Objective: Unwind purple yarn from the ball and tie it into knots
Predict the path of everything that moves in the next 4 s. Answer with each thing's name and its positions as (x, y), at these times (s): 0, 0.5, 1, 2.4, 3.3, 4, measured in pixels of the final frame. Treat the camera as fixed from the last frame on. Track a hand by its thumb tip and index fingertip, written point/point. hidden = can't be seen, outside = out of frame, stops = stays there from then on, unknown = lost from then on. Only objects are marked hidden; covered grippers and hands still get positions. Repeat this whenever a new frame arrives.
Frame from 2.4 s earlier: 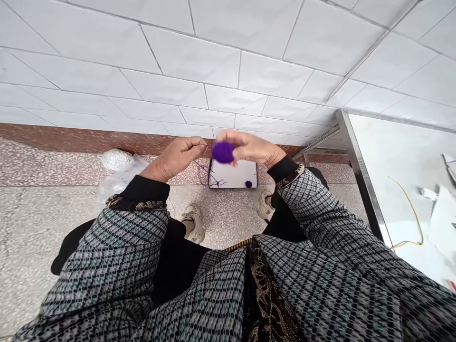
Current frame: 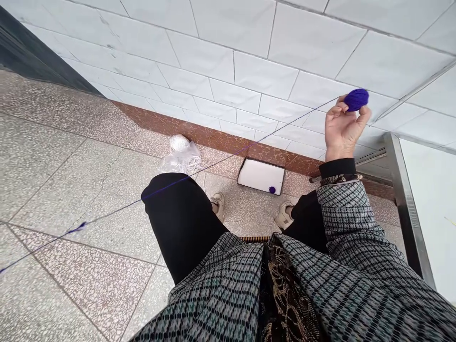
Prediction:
purple yarn ball: (356, 100) (364, 96) (296, 115) (276, 167) (266, 134) (264, 131)
right hand: (363, 102)/(364, 99) (360, 107)/(368, 103) (299, 112)/(287, 107) (283, 174)/(264, 166) (272, 131)/(256, 123) (262, 138)/(262, 129)

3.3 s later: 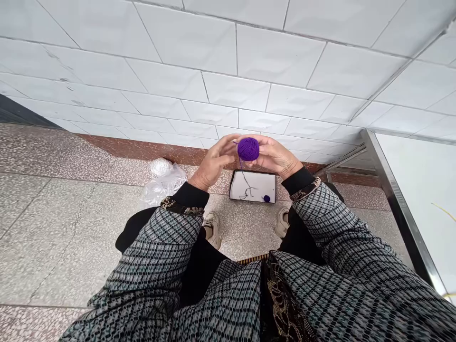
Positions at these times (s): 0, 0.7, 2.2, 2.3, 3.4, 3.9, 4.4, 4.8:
purple yarn ball: (248, 149) (247, 144) (282, 142) (300, 129) (377, 103) (404, 104) (274, 140) (238, 163)
left hand: (237, 157)/(239, 138) (243, 173)/(237, 180) (232, 172)/(229, 176) (230, 171)/(226, 176) unknown
right hand: (254, 146)/(236, 139) (246, 151)/(245, 141) (287, 142)/(263, 135) (300, 131)/(278, 121) (378, 107)/(371, 104) (361, 122)/(375, 130) (276, 141)/(270, 134) (238, 164)/(234, 159)

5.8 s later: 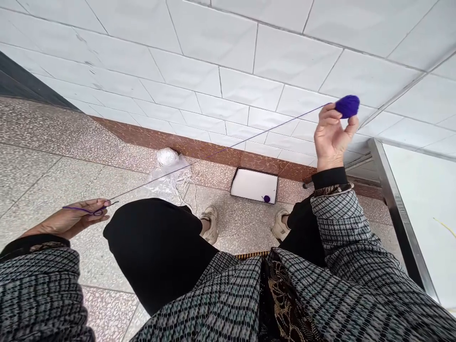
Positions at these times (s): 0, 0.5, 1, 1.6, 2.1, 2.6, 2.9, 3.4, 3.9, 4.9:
purple yarn ball: (347, 106) (385, 111) (273, 143) (264, 145) (259, 190) (259, 193) (266, 179) (257, 180) (264, 172) (256, 164)
right hand: (345, 120)/(331, 112) (389, 110)/(370, 124) (277, 144)/(274, 138) (260, 148)/(262, 145) (264, 192)/(249, 191) (263, 194)/(250, 193) (270, 180)/(255, 174) (257, 182)/(249, 181) (266, 172)/(254, 171) (256, 171)/(254, 161)

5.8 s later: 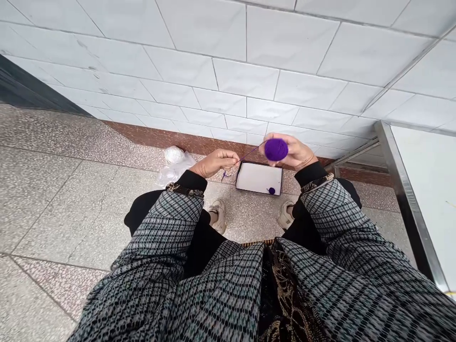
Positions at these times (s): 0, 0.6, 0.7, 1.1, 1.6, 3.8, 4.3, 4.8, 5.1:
purple yarn ball: (276, 149) (282, 120) (276, 126) (257, 182) (260, 163) (264, 168) stops
purple yarn ball: (271, 190) (271, 190) (271, 190) (271, 190) (271, 190) (271, 193) (270, 196) (261, 185) (252, 168)
left hand: (241, 163)/(235, 167) (245, 180)/(243, 185) (247, 189)/(244, 194) (215, 160)/(212, 166) (250, 182)/(247, 189) (252, 197)/(249, 199) (253, 198)/(251, 198) (251, 179)/(248, 179) (251, 164)/(247, 165)
right hand: (282, 151)/(265, 143) (278, 118)/(281, 120) (272, 127)/(275, 124) (263, 185)/(251, 181) (259, 167)/(258, 159) (268, 192)/(271, 192) (269, 198)/(272, 196) (258, 187)/(259, 183) (247, 169)/(247, 166)

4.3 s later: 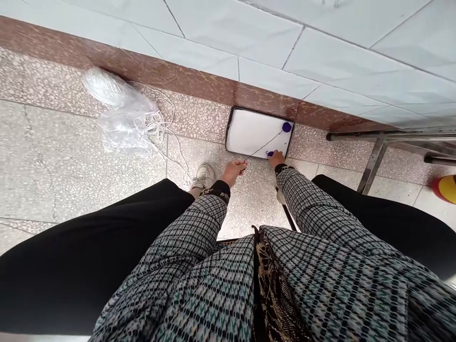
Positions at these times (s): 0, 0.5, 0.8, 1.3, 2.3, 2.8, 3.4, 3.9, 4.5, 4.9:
purple yarn ball: (271, 154) (261, 145) (252, 135) (238, 107) (272, 133) (285, 89) (278, 79) (258, 158) (256, 165) (267, 154)
left hand: (249, 165)/(247, 165) (248, 144)/(243, 143) (249, 131)/(243, 130) (190, 72)/(174, 78) (234, 80)/(240, 85) (266, 137)/(266, 151) (249, 129)/(248, 143) (233, 124)/(228, 129) (233, 136)/(227, 139) (253, 157)/(244, 153)
right hand: (268, 156)/(272, 154) (257, 148)/(258, 142) (242, 136)/(243, 129) (232, 87)/(231, 87) unknown

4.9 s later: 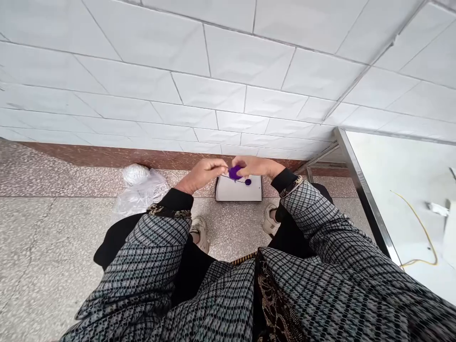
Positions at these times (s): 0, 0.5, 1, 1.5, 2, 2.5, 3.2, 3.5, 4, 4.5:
purple yarn ball: (236, 172) (236, 179) (228, 179) (232, 180) (236, 161) (238, 149) (238, 161) (234, 159) (238, 154) (236, 156)
left hand: (228, 170)/(225, 175) (228, 171)/(224, 175) (221, 168)/(218, 174) (224, 171)/(221, 176) (233, 181)/(230, 187) (233, 177)/(231, 183) (231, 178)/(228, 183) (223, 167)/(222, 173) unknown
right hand: (234, 173)/(233, 165) (234, 178)/(232, 171) (229, 179)/(227, 170) (233, 183)/(228, 175) (232, 165)/(236, 158) (232, 154)/(239, 148) (235, 167)/(238, 158) (234, 168)/(233, 156) (236, 164)/(237, 153) (233, 166)/(232, 155)

